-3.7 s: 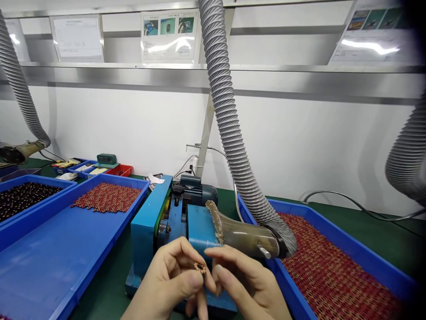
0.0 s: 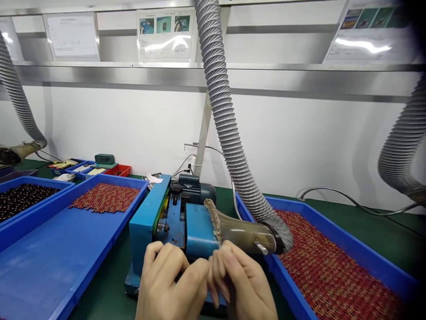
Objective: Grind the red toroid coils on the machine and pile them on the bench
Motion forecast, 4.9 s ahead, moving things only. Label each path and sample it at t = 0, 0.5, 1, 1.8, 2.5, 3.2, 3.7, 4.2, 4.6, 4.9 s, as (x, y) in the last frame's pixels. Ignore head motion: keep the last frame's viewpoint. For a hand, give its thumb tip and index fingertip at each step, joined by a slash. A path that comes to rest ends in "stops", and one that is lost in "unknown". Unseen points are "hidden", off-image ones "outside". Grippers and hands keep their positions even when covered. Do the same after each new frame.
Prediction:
right hand: (222, 244)/(221, 289) (211, 261)/(205, 274) (209, 266)/(205, 264) (209, 265)/(204, 265) (209, 253)/(207, 274) (212, 250)/(209, 278) (206, 267)/(204, 270) (211, 249)/(211, 277) (206, 265)/(203, 266) (210, 256)/(207, 275)

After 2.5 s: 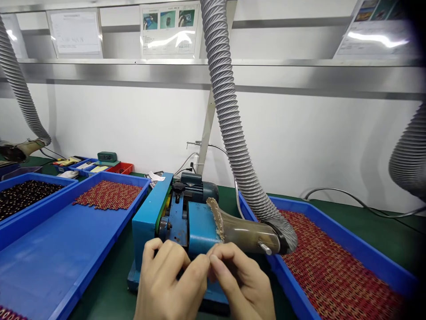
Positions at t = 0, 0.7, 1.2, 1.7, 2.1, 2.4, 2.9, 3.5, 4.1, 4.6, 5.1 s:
left hand: (193, 260)/(205, 262) (199, 261)/(210, 267) (197, 259)/(206, 276) (195, 261)/(209, 265) (198, 258)/(206, 272) (197, 259)/(209, 267) (198, 258)/(208, 272) (195, 261)/(210, 265) (200, 261)/(210, 276) (195, 257)/(205, 274) (202, 263)/(211, 279)
right hand: (212, 252)/(210, 273) (216, 249)/(212, 277) (209, 266)/(208, 269) (214, 248)/(214, 276) (209, 264)/(206, 265) (213, 255)/(211, 274) (212, 268)/(208, 272) (224, 246)/(225, 290) (215, 271)/(208, 275) (215, 265)/(212, 266) (214, 272)/(208, 275)

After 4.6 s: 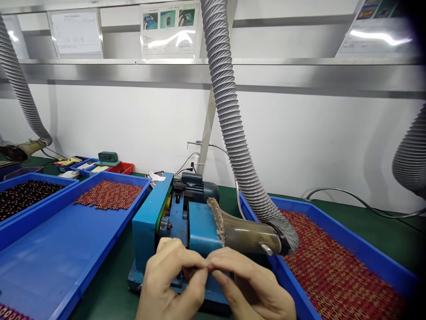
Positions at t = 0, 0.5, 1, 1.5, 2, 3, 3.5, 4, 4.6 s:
copper-wound red toroid coil: hidden (213, 271) hidden hidden hidden hidden hidden (192, 257) (190, 258)
left hand: (195, 258)/(206, 274) (202, 263)/(211, 279) (196, 259)/(206, 277) (196, 261)/(210, 270) (198, 259)/(209, 271) (202, 257)/(207, 270) (196, 246)/(199, 255) (170, 235)/(173, 247) (190, 247)/(191, 255)
right hand: (215, 265)/(213, 266) (215, 273)/(208, 275) (218, 261)/(214, 274) (225, 247)/(225, 293) (215, 262)/(209, 278) (233, 248)/(229, 263) (195, 257)/(199, 255) (196, 250)/(196, 247) (190, 248)/(191, 244)

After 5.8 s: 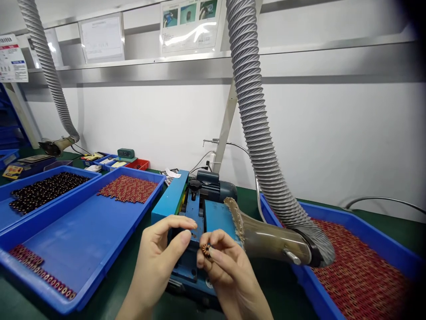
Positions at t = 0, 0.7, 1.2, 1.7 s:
left hand: (189, 230)/(195, 231) (203, 237)/(209, 253) (210, 242)/(212, 237) (201, 229)/(200, 223)

